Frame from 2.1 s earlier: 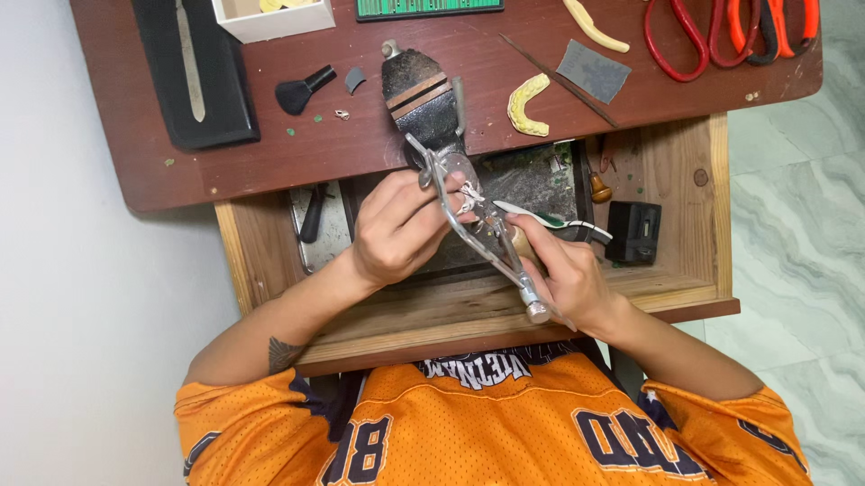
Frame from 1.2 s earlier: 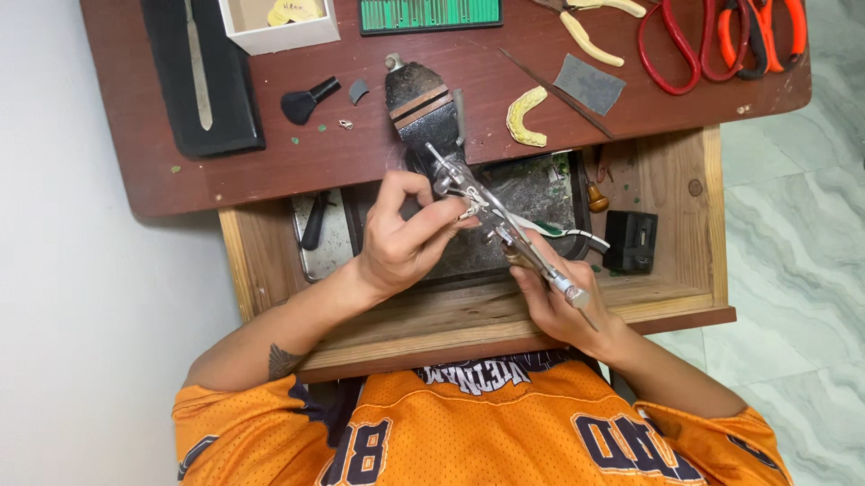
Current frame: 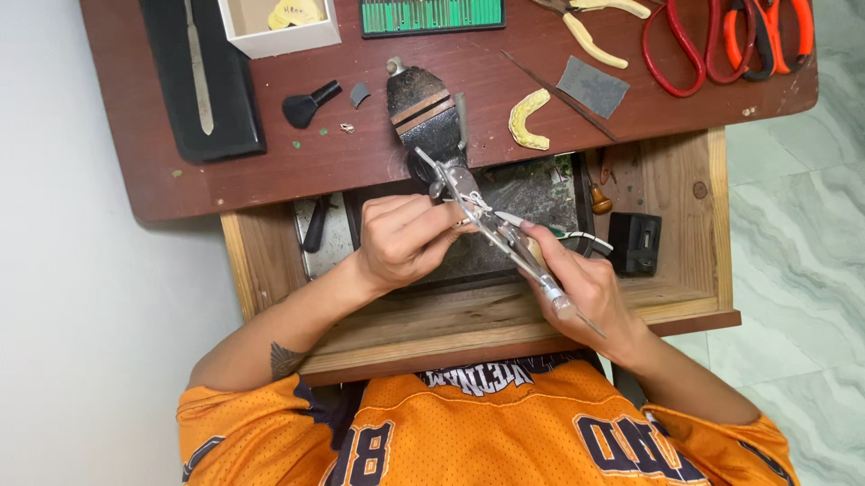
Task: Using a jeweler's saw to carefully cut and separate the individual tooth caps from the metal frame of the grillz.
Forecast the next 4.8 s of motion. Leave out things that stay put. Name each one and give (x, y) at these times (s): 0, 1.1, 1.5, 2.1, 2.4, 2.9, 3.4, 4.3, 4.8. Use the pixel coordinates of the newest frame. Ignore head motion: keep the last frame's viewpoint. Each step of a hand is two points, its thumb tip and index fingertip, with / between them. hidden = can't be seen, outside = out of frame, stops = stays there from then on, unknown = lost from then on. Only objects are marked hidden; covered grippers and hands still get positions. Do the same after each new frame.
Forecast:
jeweler's saw with wooden handle: (506, 247) (514, 249) (508, 241) (514, 244) (516, 245) (503, 228) (513, 241) (504, 227) (511, 240)
right hand: (525, 266)/(523, 231) (539, 272)/(534, 234) (540, 266)/(535, 226) (541, 277)/(535, 237) (543, 279)/(536, 238) (528, 267)/(522, 222) (541, 278)/(535, 233) (534, 268)/(527, 222) (540, 277)/(534, 231)

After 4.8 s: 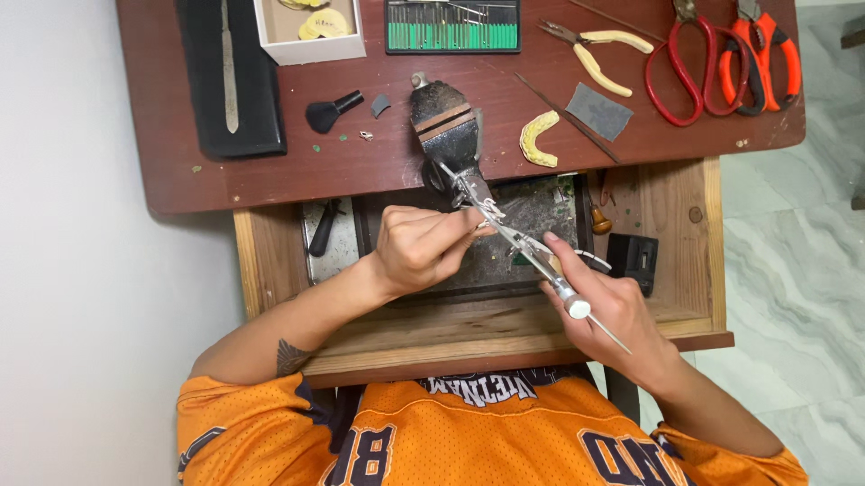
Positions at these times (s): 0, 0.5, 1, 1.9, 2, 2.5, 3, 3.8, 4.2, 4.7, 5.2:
jeweler's saw with wooden handle: (519, 247) (512, 239) (527, 249) (515, 232) (527, 245) (514, 235) (519, 244) (513, 245) (509, 230) (520, 245) (506, 229)
right hand: (546, 284)/(542, 239) (542, 274)/(537, 228) (548, 287)/(542, 240) (539, 271)/(536, 226) (550, 283)/(547, 238) (538, 273)/(533, 226) (547, 286)/(545, 236) (545, 276)/(538, 224) (538, 267)/(533, 218) (556, 285)/(551, 232) (534, 267)/(530, 217)

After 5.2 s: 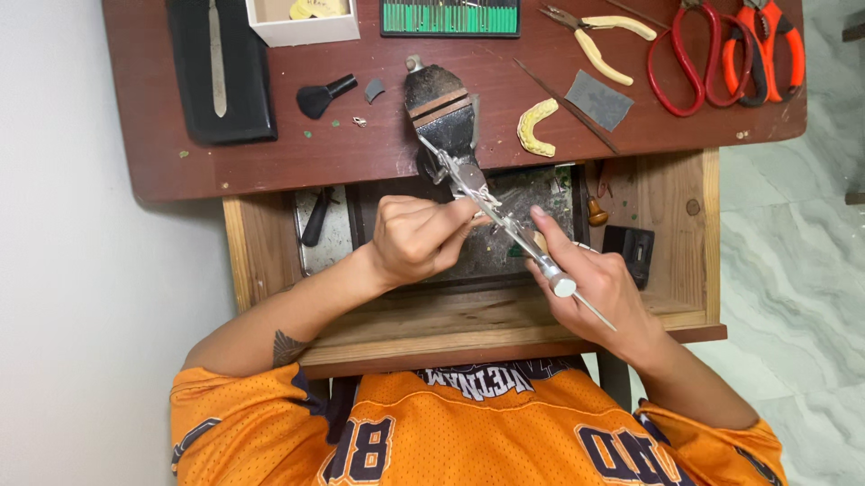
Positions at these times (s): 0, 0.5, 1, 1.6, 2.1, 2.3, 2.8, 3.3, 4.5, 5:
jeweler's saw with wooden handle: (504, 224) (526, 242) (513, 217) (513, 214) (507, 208) (507, 208) (529, 243) (519, 247) (536, 235) (533, 226)
silver grillz casting: (482, 205) (485, 207) (475, 197) (469, 192) (468, 187) (466, 187) (477, 210) (471, 212) (478, 211) (478, 209)
left hand: (474, 216)/(475, 211) (477, 215)/(479, 211) (474, 202)/(473, 193) (472, 198)/(472, 191) (469, 193)/(472, 181) (468, 193)/(471, 179) (475, 219)/(478, 209) (481, 212)/(476, 202) (477, 212)/(482, 206) (477, 211)/(483, 205)
right hand: (532, 263)/(528, 212) (549, 282)/(548, 235) (533, 265)/(534, 216) (545, 264)/(539, 214) (539, 257)/(535, 211) (536, 256)/(534, 208) (544, 280)/(542, 235) (536, 274)/(538, 229) (538, 267)/(536, 225) (532, 265)/(532, 222)

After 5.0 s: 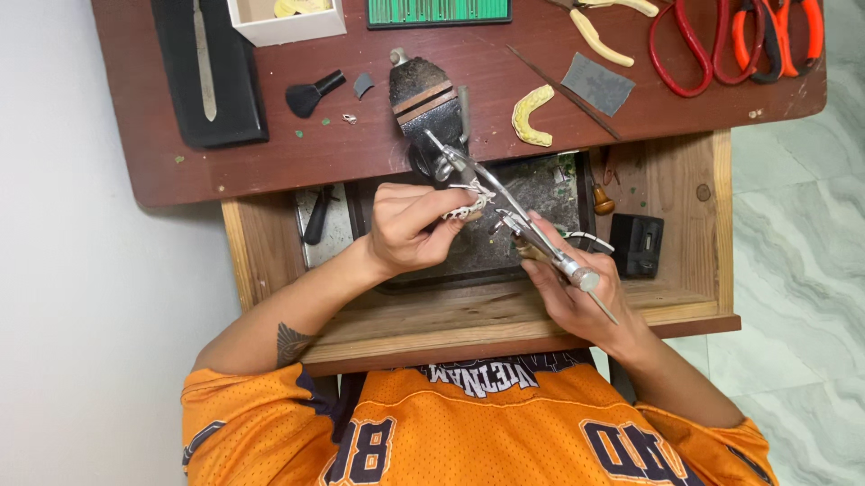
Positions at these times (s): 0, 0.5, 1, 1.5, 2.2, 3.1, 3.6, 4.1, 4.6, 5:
jeweler's saw with wooden handle: (527, 221) (525, 226) (524, 228) (519, 226) (524, 225) (523, 224) (522, 232) (521, 222) (517, 229) (507, 224)

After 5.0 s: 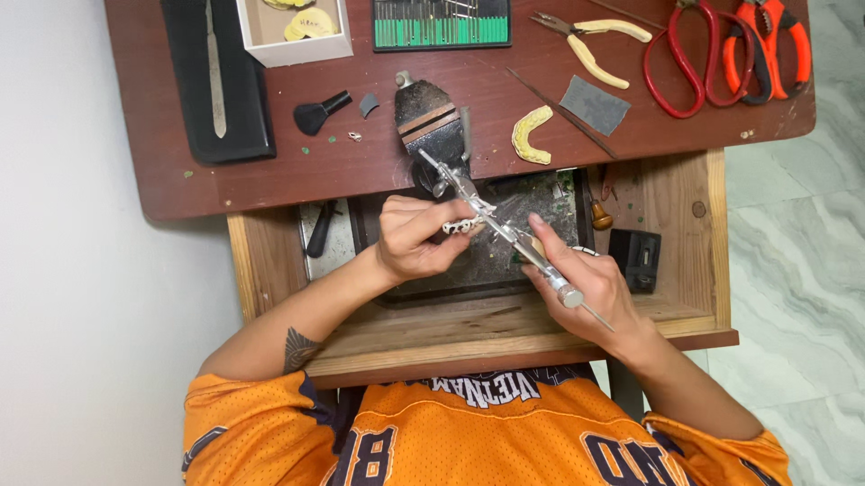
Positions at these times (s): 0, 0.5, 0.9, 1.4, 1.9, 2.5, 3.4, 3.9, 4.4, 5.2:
jeweler's saw with wooden handle: (508, 235) (526, 246) (511, 236) (525, 246) (518, 238) (511, 239) (519, 237) (661, 183) (843, 197) outside
silver grillz casting: (465, 221) (466, 223) (466, 222) (468, 222) (466, 220) (466, 219) (466, 218) (466, 232) (516, 308) (530, 326)
left hand: (475, 225)/(475, 212) (474, 224)/(476, 213) (474, 224)/(476, 213) (472, 225)/(474, 214) (475, 223)/(475, 212) (473, 222)/(473, 212) (471, 223)/(473, 213) (475, 245)/(468, 227) (512, 335)/(524, 300) (506, 339)/(508, 334)
right hand: (531, 268)/(530, 223) (544, 276)/(543, 232) (532, 268)/(530, 221) (535, 276)/(534, 230) (529, 270)/(528, 224) (541, 273)/(539, 230) (570, 280)/(552, 233) (571, 281)/(574, 243) (568, 332)/(653, 280) (580, 348)/(679, 306)

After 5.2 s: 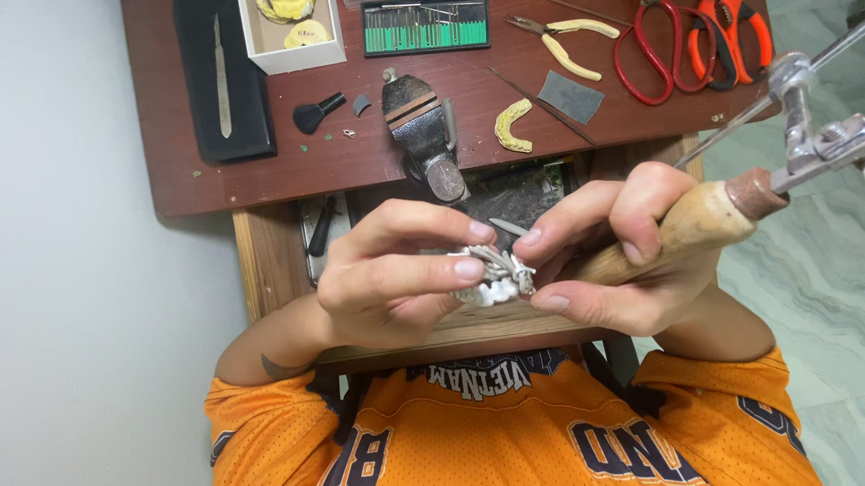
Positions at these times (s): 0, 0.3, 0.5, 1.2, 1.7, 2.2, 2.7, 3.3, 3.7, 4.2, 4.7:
jeweler's saw with wooden handle: (797, 159) (781, 152) (762, 140) (741, 127) (714, 111) (742, 117) (632, 119) (651, 147) (684, 177) (663, 113) (759, 97)
silver grillz casting: (496, 274) (494, 292) (496, 295) (495, 296) (500, 278) (504, 214) (492, 199) (487, 205) (487, 212) (482, 198) (527, 224)
left hand: (474, 285)/(470, 272) (473, 307)/(470, 297) (466, 320)/(458, 307) (467, 327)/(470, 314) (473, 299)/(465, 286) (502, 237)/(479, 211) (482, 203)/(481, 196) (479, 215)/(473, 201) (479, 218)/(467, 202) (481, 205)/(468, 180) (492, 257)/(491, 200)
right hand: (548, 302)/(628, 249) (546, 291)/(624, 248) (546, 285)/(619, 240) (537, 273)/(611, 231) (530, 296)/(599, 228) (512, 229)/(598, 200) (486, 212)/(549, 187) (489, 218)/(554, 189) (494, 219)/(568, 195) (491, 201)/(559, 173) (537, 255)/(630, 190)

